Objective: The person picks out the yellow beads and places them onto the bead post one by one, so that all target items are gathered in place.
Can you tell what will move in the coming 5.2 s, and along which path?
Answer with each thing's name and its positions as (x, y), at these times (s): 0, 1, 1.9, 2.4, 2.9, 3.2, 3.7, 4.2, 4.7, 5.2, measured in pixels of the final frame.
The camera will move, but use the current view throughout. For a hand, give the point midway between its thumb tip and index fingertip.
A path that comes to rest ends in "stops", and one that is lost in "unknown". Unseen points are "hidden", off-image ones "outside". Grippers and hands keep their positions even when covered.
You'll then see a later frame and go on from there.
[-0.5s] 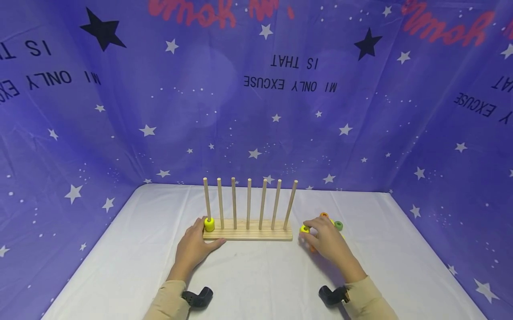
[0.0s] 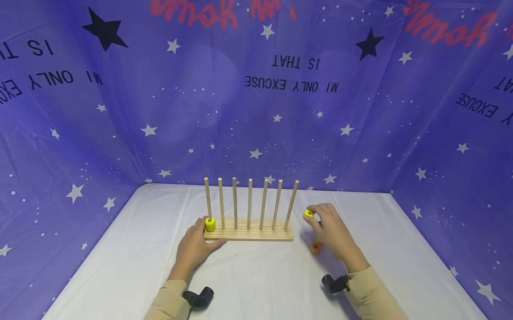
yellow bead: (308, 214) (315, 183) (290, 169) (258, 169) (223, 173) (212, 174) (205, 173) (205, 175) (205, 177) (210, 218)
right hand: (305, 215) (313, 183) (286, 170) (253, 171) (218, 177) (205, 177) (199, 176) (199, 177) (200, 178) (203, 176)

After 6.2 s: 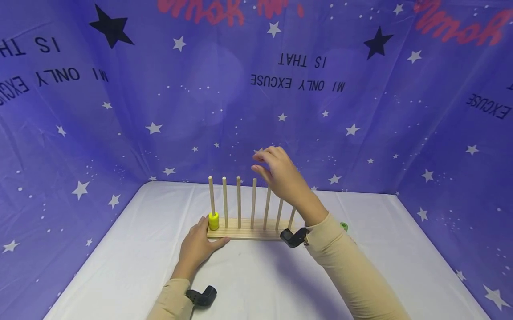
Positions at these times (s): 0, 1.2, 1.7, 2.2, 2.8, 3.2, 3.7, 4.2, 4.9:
right hand: (251, 164) (310, 170) (328, 186) (328, 204) (326, 220) (326, 232) (323, 239) stops

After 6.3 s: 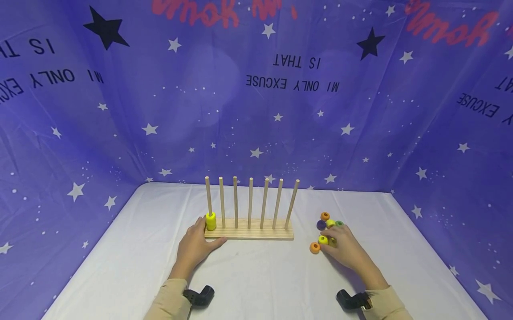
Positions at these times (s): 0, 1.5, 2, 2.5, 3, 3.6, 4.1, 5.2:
yellow bead: (323, 240) (321, 236) (322, 226) (323, 205) (321, 182) (298, 169) (271, 166) (215, 171)
right hand: (321, 241) (318, 238) (319, 227) (320, 207) (319, 183) (295, 171) (269, 169) (210, 172)

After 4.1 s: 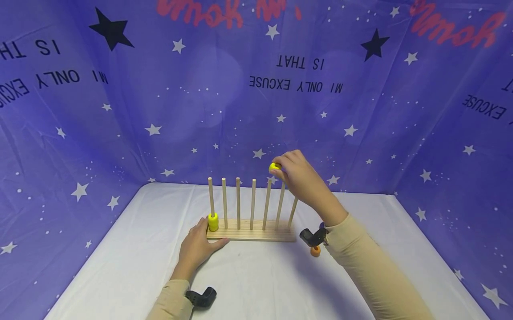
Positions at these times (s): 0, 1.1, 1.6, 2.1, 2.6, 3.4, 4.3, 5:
yellow bead: (274, 167) (217, 172) (209, 174) (208, 179) (208, 180) (213, 212) stops
right hand: (272, 171) (213, 173) (204, 176) (203, 181) (204, 183) (209, 177) (276, 166) (330, 187)

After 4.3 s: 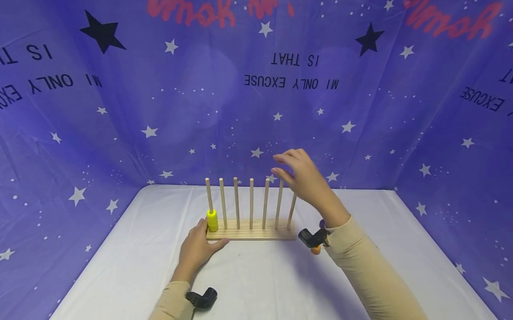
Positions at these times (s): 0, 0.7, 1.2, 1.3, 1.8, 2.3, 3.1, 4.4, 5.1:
yellow bead: (343, 238) (343, 238) (343, 238) (343, 238) (343, 238) (343, 237) (344, 236) (343, 212) (328, 185)
right hand: (272, 165) (328, 185) (339, 209) (339, 212) (344, 227) (345, 236) (342, 237) (340, 212) (325, 184)

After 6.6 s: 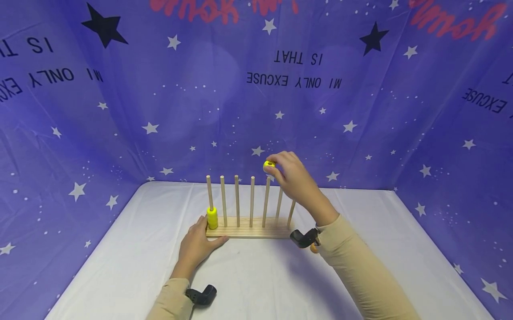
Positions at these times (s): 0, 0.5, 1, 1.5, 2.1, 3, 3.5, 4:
yellow bead: (269, 165) (243, 168) (216, 169) (209, 171) (212, 204) stops
right hand: (264, 166) (238, 169) (211, 171) (202, 173) (202, 174) (233, 163) (277, 167) (314, 181)

